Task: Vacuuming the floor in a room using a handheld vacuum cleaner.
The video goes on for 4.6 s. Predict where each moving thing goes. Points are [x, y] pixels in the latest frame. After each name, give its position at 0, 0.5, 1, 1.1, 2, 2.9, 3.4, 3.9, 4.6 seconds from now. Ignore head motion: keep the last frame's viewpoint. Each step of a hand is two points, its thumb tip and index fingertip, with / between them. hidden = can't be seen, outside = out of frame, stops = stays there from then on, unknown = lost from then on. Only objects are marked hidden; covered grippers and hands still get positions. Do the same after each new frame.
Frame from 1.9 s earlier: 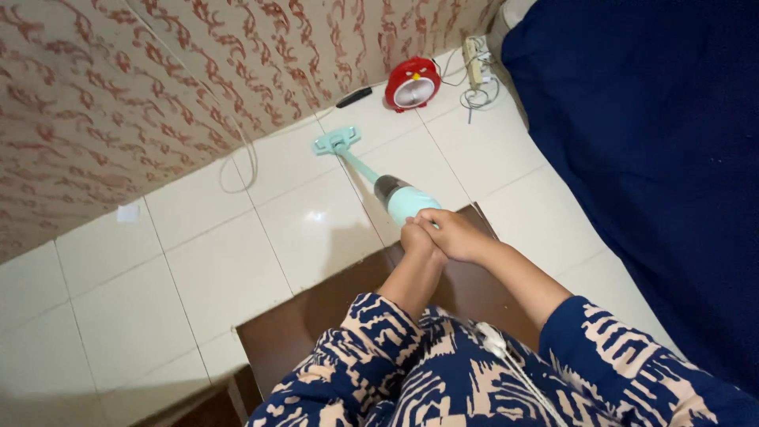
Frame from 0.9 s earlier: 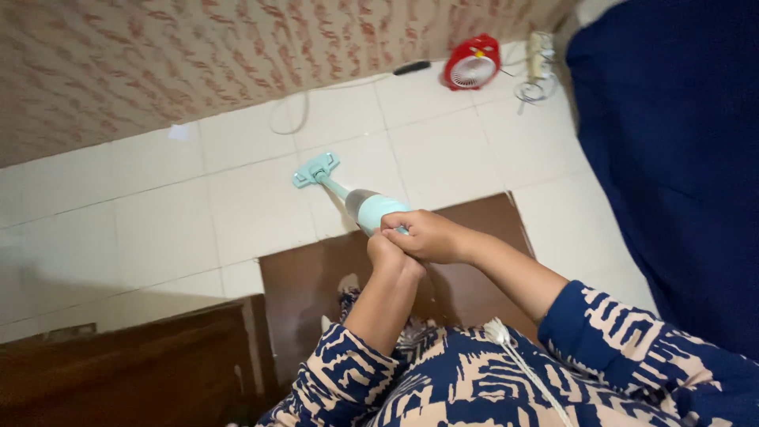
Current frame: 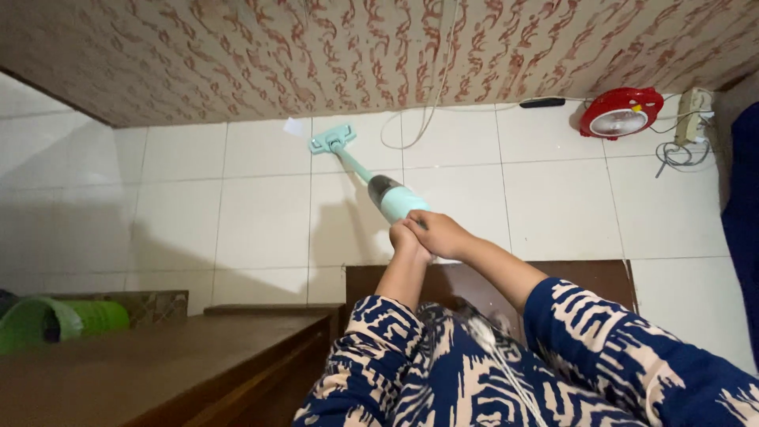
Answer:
mint green stick vacuum cleaner: [382, 190] [403, 197] [342, 134] [326, 120] [367, 159] [354, 179] [348, 143] [386, 196] [444, 259]
left hand: [404, 220]/[418, 214] [414, 210]/[434, 196] [364, 149]/[379, 144] [350, 140]/[366, 134] [392, 168]/[409, 162] [376, 186]/[388, 179] [364, 164]/[375, 164] [403, 217]/[417, 214] [453, 265]/[477, 264]
right hand: [405, 223]/[409, 231] [430, 226]/[425, 220] [367, 148]/[367, 148] [350, 135]/[350, 136] [397, 169]/[398, 175] [362, 193]/[366, 194] [346, 163]/[353, 168] [403, 230]/[403, 231] [465, 298]/[464, 290]

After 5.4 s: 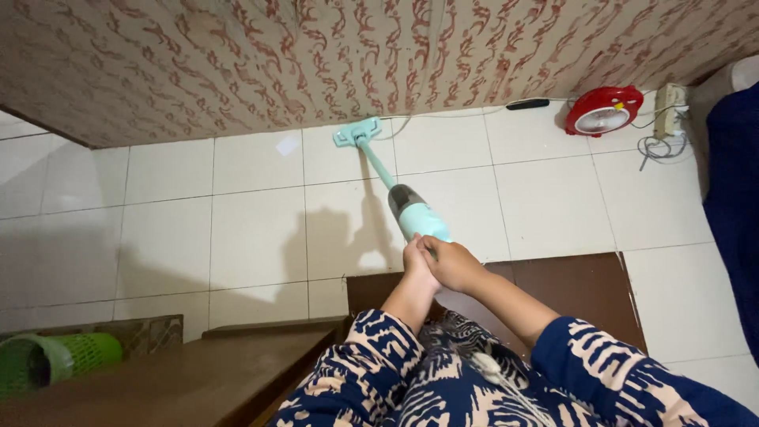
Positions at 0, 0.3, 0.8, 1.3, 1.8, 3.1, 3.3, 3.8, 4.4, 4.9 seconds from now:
mint green stick vacuum cleaner: [403, 199] [428, 236] [525, 336] [545, 308] [483, 208] [670, 361] [667, 348] [621, 262] [606, 235] [726, 343]
left hand: [416, 236]/[430, 235] [445, 272]/[466, 266] [534, 349]/[560, 345] [530, 318]/[553, 317] [481, 241]/[497, 243] [653, 369]/[685, 368] [653, 358]/[683, 360] [616, 284]/[639, 282] [597, 260]/[612, 261] [719, 354]/[749, 356]
right hand: [421, 253]/[420, 247] [466, 297]/[462, 290] [600, 408]/[587, 398] [607, 381]/[595, 372] [507, 262]/[501, 257] outside [751, 422]/[735, 422] [685, 325]/[671, 327] [653, 293]/[642, 290] outside

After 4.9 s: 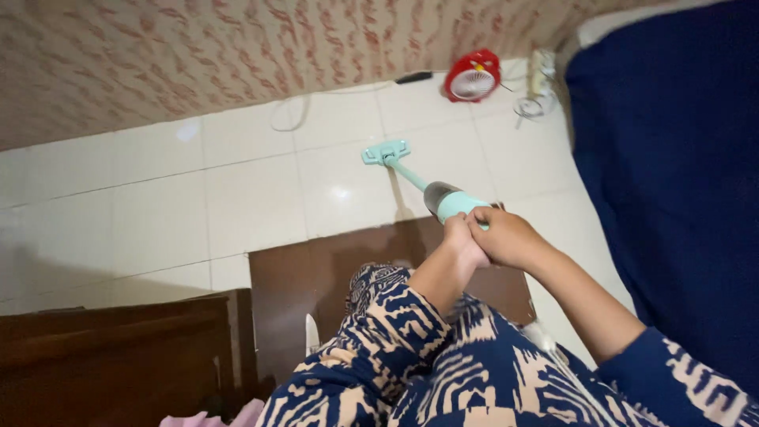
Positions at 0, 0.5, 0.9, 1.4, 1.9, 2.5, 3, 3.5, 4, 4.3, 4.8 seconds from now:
mint green stick vacuum cleaner: [439, 196] [466, 209] [457, 162] [455, 152] [489, 207] [521, 221] [530, 188] [550, 221] [570, 264] [570, 248] [573, 226]
left hand: [461, 216]/[484, 215] [478, 231]/[503, 232] [468, 193]/[486, 189] [463, 185]/[477, 183] [501, 231]/[526, 229] [520, 247]/[542, 251] [525, 222]/[545, 226] [547, 253]/[571, 257] [558, 289]/[581, 293] [556, 280]/[573, 284] [557, 257]/[574, 264]
right hand: [468, 221]/[471, 234] [489, 237]/[493, 252] [480, 194]/[480, 206] [474, 183]/[472, 193] [521, 236]/[521, 253] [544, 261]/[543, 273] [557, 231]/[550, 242] [581, 269]/[577, 284] [592, 311]/[582, 317] [596, 301]/[590, 315] [599, 278]/[590, 284]

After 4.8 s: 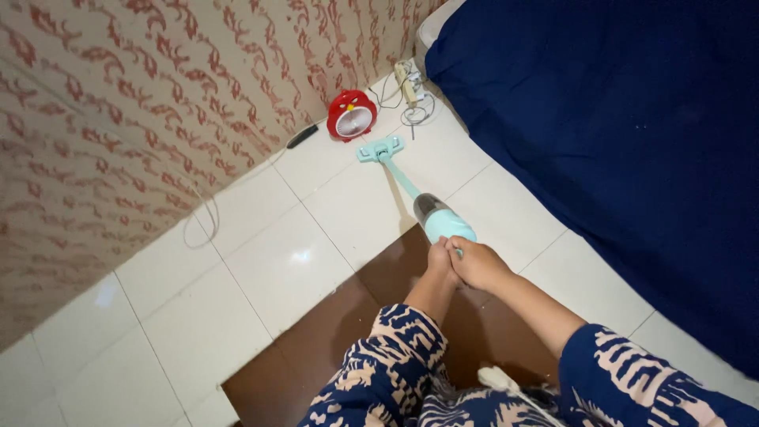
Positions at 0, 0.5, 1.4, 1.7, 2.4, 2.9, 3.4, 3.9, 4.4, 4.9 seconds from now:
mint green stick vacuum cleaner: [428, 208] [437, 212] [497, 261] [484, 229] [477, 187] [540, 262] [567, 293] [562, 237] [558, 224] [572, 285]
left hand: [441, 236]/[457, 235] [452, 238]/[469, 236] [502, 284]/[526, 287] [485, 257]/[502, 259] [483, 221]/[499, 224] [550, 295]/[577, 298] [572, 314]/[601, 324] [566, 272]/[586, 283] [568, 260]/[583, 273] [590, 317]/[620, 315]
right hand: [448, 246]/[449, 254] [459, 249]/[461, 261] [519, 303]/[520, 317] [502, 273]/[499, 280] [495, 228]/[489, 233] [573, 317]/[567, 325] [613, 341]/[596, 345] [606, 288]/[590, 294] [602, 273]/[589, 281] [635, 344]/[625, 351]

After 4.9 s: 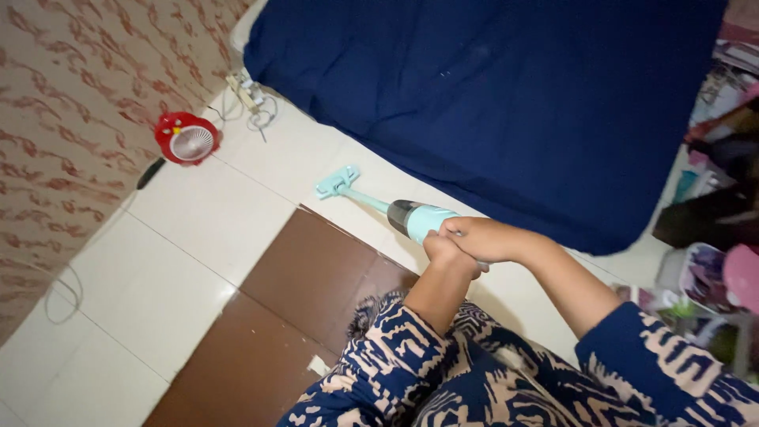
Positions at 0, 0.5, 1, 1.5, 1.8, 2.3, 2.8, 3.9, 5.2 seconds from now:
mint green stick vacuum cleaner: [402, 215] [400, 230] [352, 176] [309, 124] [312, 155] [338, 235] [310, 230] [230, 200] [208, 208]
left hand: [431, 235]/[454, 224] [431, 242]/[456, 235] [381, 207]/[402, 201] [333, 160]/[351, 157] [337, 187]/[362, 191] [366, 239]/[378, 215] [340, 235]/[353, 225] [271, 220]/[286, 206] [260, 210]/[279, 198]
right hand: [445, 239]/[443, 248] [441, 253]/[440, 257] [385, 199]/[384, 210] [329, 147]/[336, 157] [332, 174]/[337, 184] [373, 243]/[371, 249] [335, 239]/[337, 245] [246, 210]/[256, 217] [221, 208]/[230, 221]

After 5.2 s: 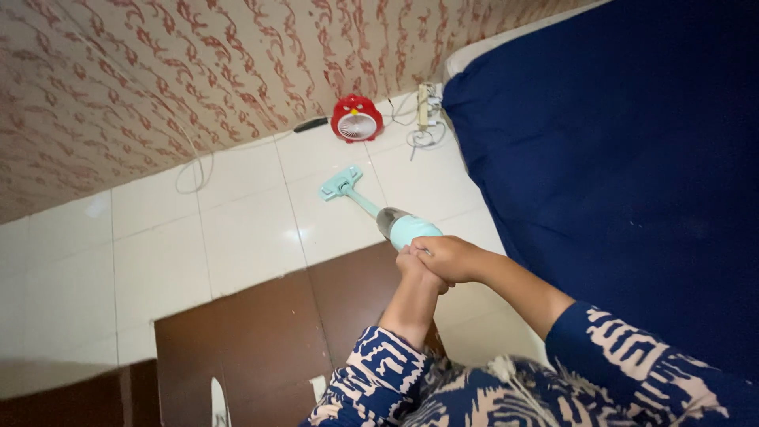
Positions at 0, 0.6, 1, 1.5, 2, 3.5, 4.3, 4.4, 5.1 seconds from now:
mint green stick vacuum cleaner: [390, 221] [369, 190] [371, 213] [394, 248] [346, 220] [339, 182] [350, 178] [348, 178] [343, 183]
left hand: [417, 241]/[438, 244] [389, 218]/[412, 222] [398, 232]/[420, 232] [417, 255]/[431, 244] [389, 240]/[405, 230] [346, 207]/[369, 178] [347, 206]/[362, 157] [349, 200]/[365, 156] [348, 210]/[369, 164]
right hand: [416, 251]/[410, 262] [394, 213]/[392, 221] [399, 229]/[402, 243] [429, 265]/[428, 275] [383, 242]/[385, 250] [351, 161]/[353, 158] [399, 171]/[341, 130] [397, 172]/[338, 134] [393, 173]/[333, 156]

